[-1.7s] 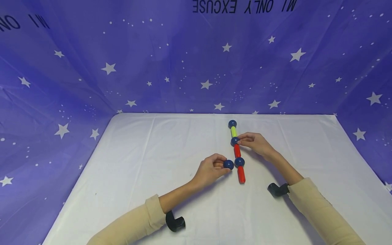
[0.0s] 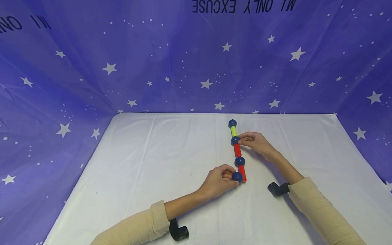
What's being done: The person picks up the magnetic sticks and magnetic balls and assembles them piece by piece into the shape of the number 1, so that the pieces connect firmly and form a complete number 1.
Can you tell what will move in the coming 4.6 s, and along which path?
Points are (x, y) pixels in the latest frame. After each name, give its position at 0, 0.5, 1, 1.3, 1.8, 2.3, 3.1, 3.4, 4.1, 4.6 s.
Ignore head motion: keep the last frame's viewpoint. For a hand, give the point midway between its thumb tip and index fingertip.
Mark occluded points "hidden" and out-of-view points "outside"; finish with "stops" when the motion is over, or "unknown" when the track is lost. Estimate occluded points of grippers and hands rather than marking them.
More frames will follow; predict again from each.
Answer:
blue magnetic ball: (237, 178) (239, 182) (241, 186) stops
left hand: (237, 180) (238, 185) (241, 189) stops
right hand: (238, 141) (237, 141) (237, 141) (238, 141) (240, 142) (245, 160) (240, 177) (240, 177) (239, 176) (241, 173)

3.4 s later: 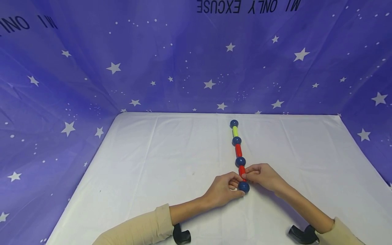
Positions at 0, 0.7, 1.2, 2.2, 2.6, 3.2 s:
blue magnetic ball: (244, 187) (244, 187) (244, 186) (243, 186) (240, 185) (236, 185)
left hand: (243, 189) (243, 189) (243, 190) (241, 189) (239, 188) (235, 188)

